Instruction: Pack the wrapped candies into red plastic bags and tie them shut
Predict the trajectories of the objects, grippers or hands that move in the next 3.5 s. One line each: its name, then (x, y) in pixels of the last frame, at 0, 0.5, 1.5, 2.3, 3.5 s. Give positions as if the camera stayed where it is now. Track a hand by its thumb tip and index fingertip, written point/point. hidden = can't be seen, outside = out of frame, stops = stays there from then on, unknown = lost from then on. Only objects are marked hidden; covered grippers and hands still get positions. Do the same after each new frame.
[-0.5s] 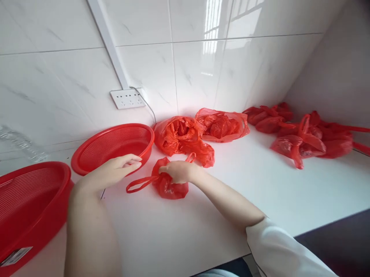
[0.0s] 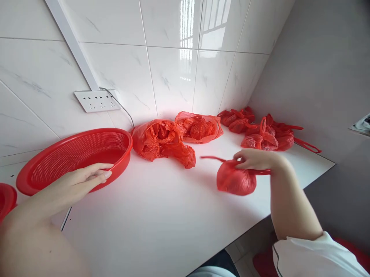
red plastic bag: (226, 173) (277, 160) (270, 166) hidden hidden
red plastic bag: (184, 155) (184, 155) (175, 174) (126, 152) (163, 173)
left hand: (109, 172)/(111, 168) (104, 178)/(107, 170) (151, 176)/(151, 163) (128, 148)/(135, 150) (156, 169)/(158, 163)

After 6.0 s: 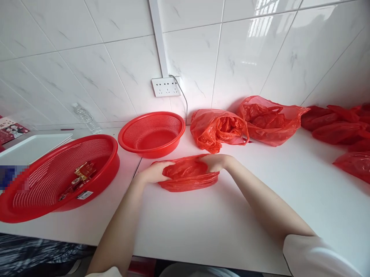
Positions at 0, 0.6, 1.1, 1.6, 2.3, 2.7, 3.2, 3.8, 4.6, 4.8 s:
red plastic bag: (190, 174) (174, 172) (174, 172) (174, 172) (174, 172) (174, 172) (174, 172) (184, 170) (185, 171) (186, 172)
red plastic colander basket: (152, 135) (150, 136) (123, 115) (89, 147) (44, 190) (61, 184) stops
red plastic colander basket: (62, 177) (49, 181) (92, 159) (145, 135) (144, 136) (144, 127) (168, 124) (189, 108) (192, 77) (175, 93)
bunch of wrapped candies: (80, 179) (72, 183) (109, 159) (151, 139) (151, 138) (153, 129) (177, 129) (204, 125) (183, 160) (183, 160)
left hand: (175, 178)/(180, 167) (126, 158)/(110, 161) (143, 155)/(133, 155) (154, 155)/(147, 151) (155, 154)/(149, 152) (153, 151)/(149, 149) (159, 157)/(159, 151) (163, 160)/(160, 163) (167, 160)/(165, 155) (169, 164)/(168, 154)

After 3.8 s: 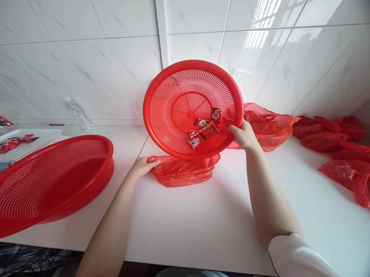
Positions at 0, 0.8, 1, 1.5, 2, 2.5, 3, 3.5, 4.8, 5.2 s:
red plastic bag: (184, 172) (185, 173) (186, 174) (194, 178) (195, 184) (200, 176) (201, 165) (206, 159) (195, 170) (193, 166)
red plastic colander basket: (193, 110) (198, 80) (181, 94) (160, 125) (159, 133) stops
bunch of wrapped candies: (203, 129) (181, 162) (181, 162) (181, 162) (181, 162) (201, 172) hidden hidden hidden hidden
left hand: (161, 161)/(157, 164) (165, 161)/(163, 156) (167, 165)/(166, 155) (180, 162)/(177, 156) (182, 171)/(185, 163) (181, 147)/(180, 154) (177, 137)/(176, 142) (167, 125)/(169, 114) (185, 136)/(188, 131) (174, 130)/(176, 120)
right hand: (229, 129)/(226, 124) (231, 121)/(230, 115) (219, 126)/(216, 123) (189, 140)/(184, 139) (186, 142)/(182, 143) (229, 176)/(227, 173) (230, 171)/(236, 172) (239, 152)/(237, 151) (225, 175)/(212, 161) (221, 168)/(225, 169)

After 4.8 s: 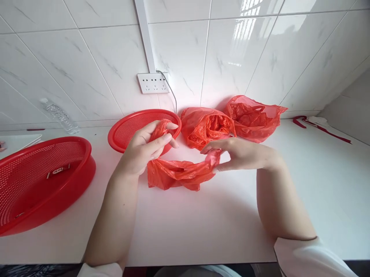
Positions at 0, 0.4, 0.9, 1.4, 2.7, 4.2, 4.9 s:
left hand: (170, 135)/(174, 129) (158, 129)/(160, 118) (161, 136)/(158, 131) (174, 160)/(164, 147) (164, 125)/(173, 123) (207, 150)/(205, 161) (185, 133)/(196, 133)
right hand: (215, 171)/(202, 158) (211, 164)/(215, 165) (213, 149)/(206, 132) (195, 151)/(190, 145) (210, 144)/(204, 133) (200, 142)/(193, 138) (214, 137)/(216, 136)

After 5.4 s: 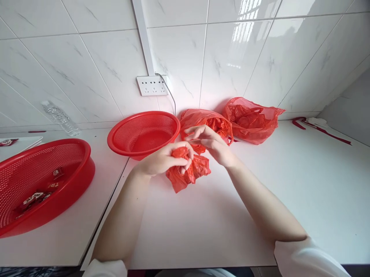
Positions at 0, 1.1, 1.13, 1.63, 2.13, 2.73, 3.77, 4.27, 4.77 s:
red plastic bag: (188, 171) (193, 179) (196, 180) (207, 186) (328, 162) outside stops
red plastic bag: hidden hidden hidden hidden hidden (206, 134) (196, 142) (187, 148) (155, 222)
red plastic colander basket: (43, 185) (43, 185) (43, 185) (43, 185) (43, 185) (43, 185) (43, 185) (43, 185) outside
left hand: (192, 161)/(193, 161) (174, 162)/(170, 169) (175, 164)/(169, 171) (183, 158)/(184, 153) (166, 159)/(167, 154) (176, 163)/(176, 160) (194, 149)/(180, 119) (157, 132)/(167, 142) (94, 187)/(84, 188)
right hand: (200, 143)/(194, 143) (227, 156)/(228, 157) (229, 157)/(230, 158) (205, 184)/(190, 172) (301, 149)/(298, 148) (203, 146)/(204, 146) unknown

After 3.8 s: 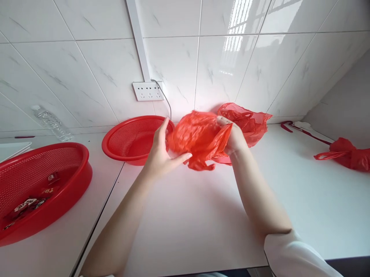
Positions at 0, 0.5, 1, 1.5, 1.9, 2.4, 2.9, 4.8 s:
red plastic bag: (191, 146) (182, 152) (150, 228) (181, 190) (200, 167) (196, 170) (187, 185) (182, 200)
red plastic colander basket: (40, 189) (40, 189) outside outside (74, 231) (137, 150) (141, 148) (141, 148)
left hand: (189, 153)/(175, 124) (152, 138)/(162, 146) (88, 195)/(76, 196) (100, 236)/(94, 256) (132, 238)/(135, 244) (154, 175)/(160, 167) (167, 174)/(175, 176) (176, 191)/(177, 197)

